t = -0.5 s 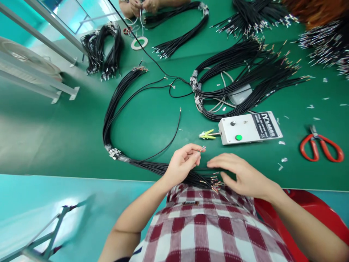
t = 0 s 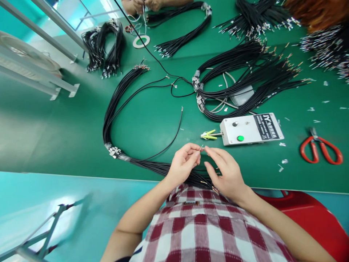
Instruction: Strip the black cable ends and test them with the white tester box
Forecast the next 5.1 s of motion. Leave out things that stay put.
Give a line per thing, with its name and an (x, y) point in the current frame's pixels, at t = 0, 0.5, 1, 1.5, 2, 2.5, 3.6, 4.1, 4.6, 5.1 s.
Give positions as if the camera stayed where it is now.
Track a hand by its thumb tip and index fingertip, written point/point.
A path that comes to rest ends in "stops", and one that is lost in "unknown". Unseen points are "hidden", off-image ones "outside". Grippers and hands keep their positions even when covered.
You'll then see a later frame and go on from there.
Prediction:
black cable with stripped end: (181, 160) (181, 161) (180, 162) (181, 162) (180, 162) (182, 162) (176, 156) stops
left hand: (204, 150)/(201, 152) (203, 153)/(200, 151) (200, 152)/(195, 149) (202, 155)/(198, 150) (200, 148)/(198, 151) (212, 154)/(210, 151) (201, 141)/(200, 144) (197, 135)/(197, 138) (199, 135)/(199, 137) (195, 135)/(195, 138)
right hand: (209, 163)/(203, 148) (201, 153)/(202, 150) (200, 153)/(199, 151) (202, 152)/(201, 154) (204, 152)/(205, 155) (204, 153)/(207, 156) (212, 140)/(211, 138) (209, 131)/(212, 138) (220, 137)/(216, 133) (246, 149)/(241, 146)

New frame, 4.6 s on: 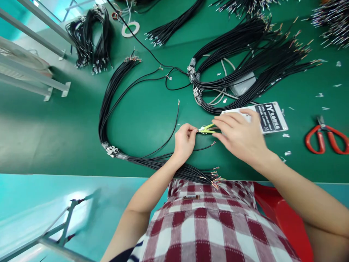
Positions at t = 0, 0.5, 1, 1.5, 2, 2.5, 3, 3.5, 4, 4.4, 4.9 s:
black cable with stripped end: (167, 141) (167, 141) (168, 137) (142, 123) (132, 120) (133, 118) (127, 117) (165, 135) stops
black cable with stripped end: (176, 151) (175, 152) (177, 148) (150, 136) (143, 128) (146, 128) (138, 128) (152, 130) stops
black cable with stripped end: (197, 149) (197, 149) (197, 149) (197, 149) (197, 149) (197, 149) (197, 149) (197, 149) (184, 153) (190, 155) (188, 156)
left hand: (196, 130)/(196, 133) (192, 130)/(193, 133) (182, 139)/(180, 130) (142, 109)/(139, 111) (135, 106)/(138, 110) (135, 111)/(142, 114) (121, 100)/(129, 106) (141, 110)/(138, 109) (210, 151)/(214, 150) (210, 148)/(213, 151) (209, 147)/(210, 150)
right hand: (218, 132)/(214, 127) (246, 143)/(240, 140) (202, 157)/(197, 155) (202, 158)/(200, 158) (202, 158)/(199, 158) (202, 159)/(199, 157) (202, 159)/(199, 158) (208, 155)/(208, 156) (216, 164)/(210, 163) (222, 150)/(218, 139) (214, 145)/(213, 142)

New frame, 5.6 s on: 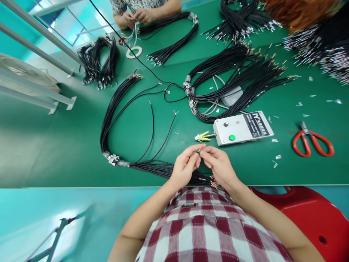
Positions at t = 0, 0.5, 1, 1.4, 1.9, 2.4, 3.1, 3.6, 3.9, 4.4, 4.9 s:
black cable with stripped end: (164, 143) (164, 143) (164, 143) (164, 143) (164, 143) (164, 143) (162, 141) (157, 136) stops
black cable with stripped end: (182, 162) (180, 162) (177, 161) (171, 158) (173, 158) (173, 157) (170, 151) (154, 141) stops
black cable with stripped end: hidden hidden hidden hidden hidden hidden hidden hidden (181, 172) (180, 163) (178, 162)
left hand: (200, 154)/(205, 147) (200, 149)/(197, 153) (195, 146)/(196, 151) (191, 137)/(189, 142) (194, 136)/(191, 140) (194, 137)/(192, 140) (167, 121)/(163, 120) (167, 130)/(165, 129) (201, 178)/(202, 179) (207, 163)/(203, 162) (203, 151)/(207, 152)
right hand: (200, 151)/(200, 153) (204, 152)/(203, 153) (202, 145)/(202, 145) (206, 135)/(207, 137) (206, 134)/(207, 138) (236, 144)/(234, 141) (221, 169)/(216, 165) (219, 170)/(213, 168) (219, 164)/(213, 163) (210, 178)/(205, 178) (208, 154)/(203, 144)

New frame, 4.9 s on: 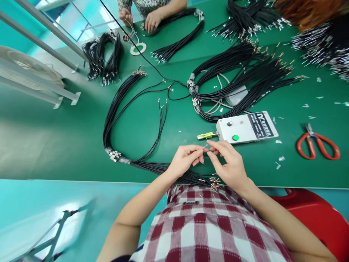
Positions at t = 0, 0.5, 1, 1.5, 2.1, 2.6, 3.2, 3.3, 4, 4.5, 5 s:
black cable with stripped end: (181, 160) (181, 160) (181, 160) (181, 161) (180, 161) (182, 162) (182, 161) (182, 161) (181, 162) (175, 161) (174, 161)
left hand: (206, 150)/(210, 151) (206, 149)/(208, 151) (204, 149)/(201, 149) (204, 151)/(204, 147) (200, 147)/(196, 151) (201, 150)/(199, 153) (200, 148)/(202, 147) (202, 148)/(206, 146) (202, 148)/(198, 150) (197, 143)/(196, 146) (197, 137)/(193, 139)
right hand: (211, 152)/(206, 143) (211, 153)/(208, 145) (204, 148)/(204, 148) (201, 150)/(203, 151) (205, 152)/(204, 151) (201, 152)/(200, 151) (202, 151)/(200, 152) (202, 151)/(201, 153) (210, 153)/(207, 147) (209, 142)/(209, 141) (210, 133)/(211, 140)

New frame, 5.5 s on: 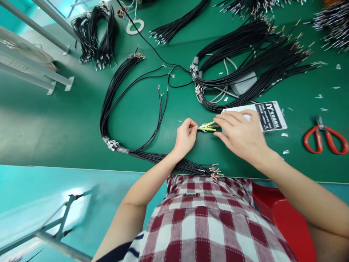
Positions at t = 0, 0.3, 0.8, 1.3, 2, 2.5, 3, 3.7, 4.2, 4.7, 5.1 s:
black cable with stripped end: (176, 151) (176, 151) (180, 151) (149, 128) (170, 131) stops
left hand: (198, 127)/(196, 129) (197, 128)/(195, 129) (191, 128)/(185, 122) (152, 98)/(140, 88) (203, 157)/(205, 158) (209, 154)/(208, 156) (210, 149)/(206, 149) (209, 148)/(205, 152) (209, 148)/(203, 151) (209, 148)/(203, 151) (206, 147)/(200, 149)
right hand: (219, 130)/(216, 125) (244, 145)/(240, 142) (230, 155)/(227, 154) (224, 158)/(220, 155) (221, 160)/(211, 157) (209, 151)/(209, 152) unknown

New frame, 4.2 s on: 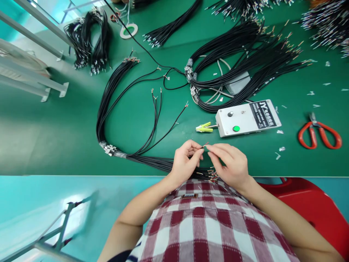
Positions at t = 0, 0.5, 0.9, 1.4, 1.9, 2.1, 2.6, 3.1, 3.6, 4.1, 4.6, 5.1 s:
black cable with stripped end: (179, 158) (179, 158) (177, 158) (177, 156) (178, 157) (178, 156) (179, 157) (180, 157) (168, 154) (170, 153) (173, 152) (174, 150)
left hand: (206, 148)/(200, 151) (206, 149)/(200, 151) (202, 148)/(197, 150) (203, 142)/(200, 144) (203, 141)/(201, 143) (202, 142)/(199, 144) (204, 142)/(201, 144) (203, 142)/(202, 146) (190, 136)/(191, 140) (192, 129)/(190, 132) (194, 128)/(193, 131) (195, 128)/(194, 131)
right hand: (210, 155)/(203, 147) (205, 148)/(205, 142) (198, 145)/(199, 146) (203, 145)/(204, 147) (202, 144)/(204, 149) (202, 144)/(203, 148) (201, 145)/(203, 148) (214, 146)/(211, 143) (205, 134)/(208, 133) (204, 123)/(210, 129) (204, 123)/(210, 129) (243, 133)/(238, 129)

